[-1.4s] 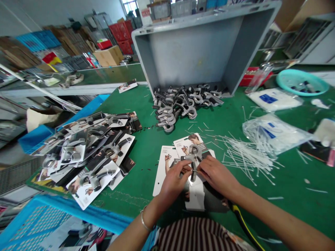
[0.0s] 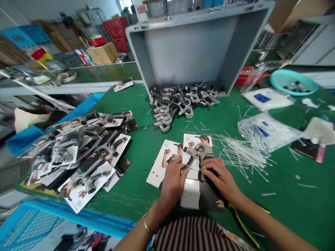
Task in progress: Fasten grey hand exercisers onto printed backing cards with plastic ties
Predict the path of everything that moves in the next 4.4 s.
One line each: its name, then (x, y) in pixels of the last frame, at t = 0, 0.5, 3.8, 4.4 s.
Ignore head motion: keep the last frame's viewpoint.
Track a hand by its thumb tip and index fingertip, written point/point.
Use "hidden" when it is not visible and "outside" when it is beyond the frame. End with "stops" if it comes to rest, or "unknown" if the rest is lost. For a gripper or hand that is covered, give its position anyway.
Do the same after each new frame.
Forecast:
grey hand exerciser on printed card: (196, 157) hidden (184, 172) (179, 168)
yellow and black cutting pliers: (234, 208) (234, 208) (236, 219) (218, 192)
right hand: (206, 169)/(204, 170) (225, 162)/(226, 164) (232, 214)/(223, 205) (216, 189)/(208, 187)

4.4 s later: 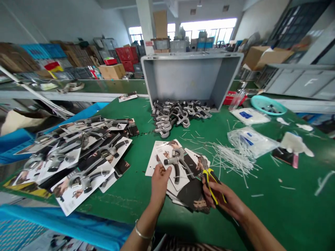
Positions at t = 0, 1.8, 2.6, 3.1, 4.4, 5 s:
grey hand exerciser on printed card: (177, 166) (169, 158) (127, 134) (93, 115) hidden hidden
yellow and black cutting pliers: (211, 184) (200, 196) (197, 219) (239, 193) stops
printed backing card: (159, 156) (159, 156) (159, 156) (159, 156) (185, 176) (190, 178)
left hand: (172, 167)/(169, 168) (164, 164)/(163, 159) unknown
right hand: (210, 183)/(203, 183) (199, 207)/(196, 186) (198, 225)/(191, 215) (231, 184)/(231, 178) (224, 164)/(224, 166) (225, 164)/(226, 167)

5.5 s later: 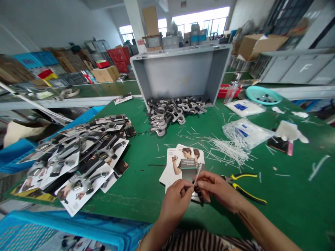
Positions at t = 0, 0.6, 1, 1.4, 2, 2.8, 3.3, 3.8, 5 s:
printed backing card: (182, 171) (190, 178) (175, 178) (170, 179) (173, 171) (174, 172) (175, 174) (169, 170) (176, 174)
white plastic tie: (198, 175) (202, 172) (195, 159) (191, 165) (185, 163) (183, 162) (181, 166) hidden hidden
left hand: (193, 189)/(195, 192) (177, 174)/(179, 172) (163, 166)/(166, 168) (161, 169)/(164, 171) (171, 176)/(170, 178) (162, 191)/(171, 185) (172, 180)/(172, 180) unknown
right hand: (199, 181)/(197, 182) (205, 169)/(205, 171) (191, 160)/(190, 160) (183, 166)/(181, 166) (179, 165)/(177, 167) (180, 163)/(179, 165) (178, 168)/(176, 169) (178, 171)/(171, 171) (183, 174)/(179, 173)

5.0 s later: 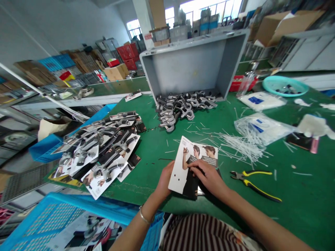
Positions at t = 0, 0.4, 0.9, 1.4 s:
printed backing card: (186, 168) (190, 168) (193, 175) (196, 165)
left hand: (182, 171)/(188, 166) (188, 171)/(192, 163) (190, 171)/(187, 161) (188, 163)/(185, 156)
right hand: (193, 168)/(188, 167) (195, 170)/(194, 168) (204, 168)/(202, 171) (230, 148)/(231, 150)

